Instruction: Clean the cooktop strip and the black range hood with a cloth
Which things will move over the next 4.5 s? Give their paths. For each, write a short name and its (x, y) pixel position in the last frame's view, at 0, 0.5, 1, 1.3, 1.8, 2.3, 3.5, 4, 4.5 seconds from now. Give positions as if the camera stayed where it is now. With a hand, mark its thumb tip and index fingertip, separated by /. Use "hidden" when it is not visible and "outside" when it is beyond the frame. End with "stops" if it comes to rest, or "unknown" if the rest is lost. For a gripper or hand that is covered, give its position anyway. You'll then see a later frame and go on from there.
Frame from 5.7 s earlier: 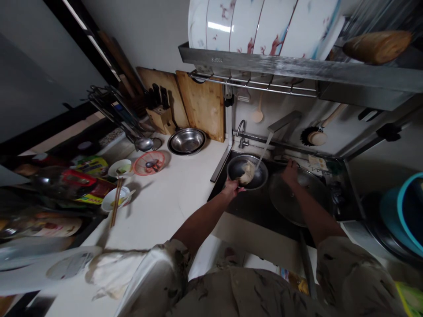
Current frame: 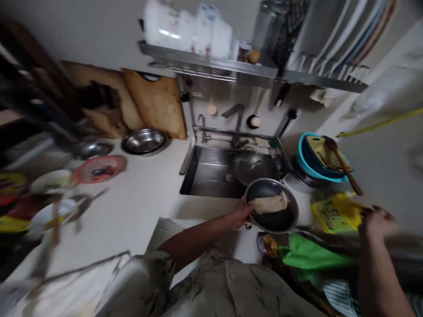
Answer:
round steel basin: (271, 205) (162, 272) outside outside outside stops
beige cleaning cloth: (269, 203) (162, 269) outside outside outside outside outside outside outside
left hand: (258, 211)/(254, 197) (149, 308)/(142, 286) outside outside outside outside outside unknown

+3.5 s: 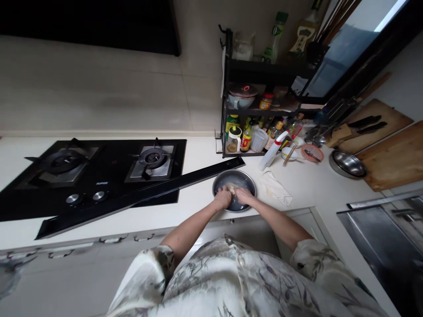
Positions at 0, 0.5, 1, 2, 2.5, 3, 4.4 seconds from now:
right hand: (238, 197)/(234, 193) (226, 188)/(218, 181) (231, 182)/(231, 183) (235, 183)/(233, 181) (223, 191)/(220, 186) (236, 182)/(236, 181) (240, 176)/(233, 181)

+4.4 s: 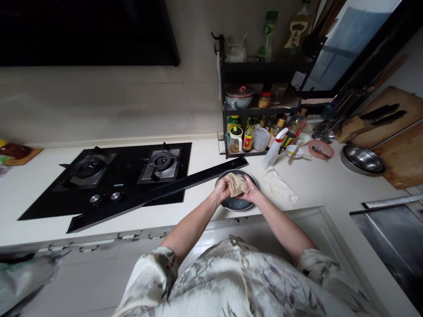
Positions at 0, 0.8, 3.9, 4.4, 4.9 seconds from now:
right hand: (242, 176)/(236, 180) (235, 197)/(237, 193) (238, 189)/(238, 189) (237, 187)/(237, 187) unknown

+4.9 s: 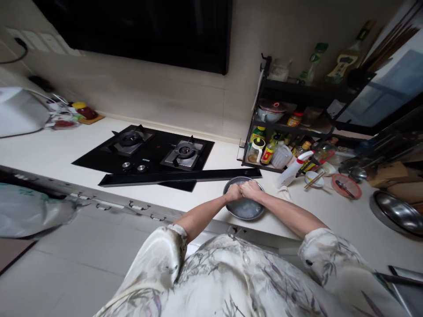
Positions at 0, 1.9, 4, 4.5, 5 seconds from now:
beige cleaning cloth: hidden (137, 138) (193, 59) (188, 9) (178, 5)
left hand: (247, 188)/(244, 187) (134, 132)/(137, 128) (87, 152)/(92, 157) (94, 151)/(99, 156) (109, 149)/(114, 155)

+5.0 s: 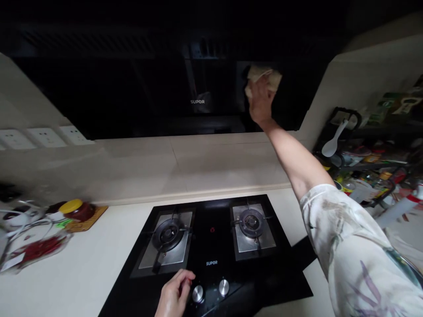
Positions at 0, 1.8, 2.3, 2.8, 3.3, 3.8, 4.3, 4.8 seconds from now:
beige cleaning cloth: (264, 79) (246, 59) (209, 57) (169, 55) (250, 64) (199, 66) (185, 70) (222, 68)
left hand: (193, 275)/(196, 280) (198, 287)/(201, 293) unknown
right hand: (248, 94)/(247, 79) (240, 65)/(235, 56) unknown

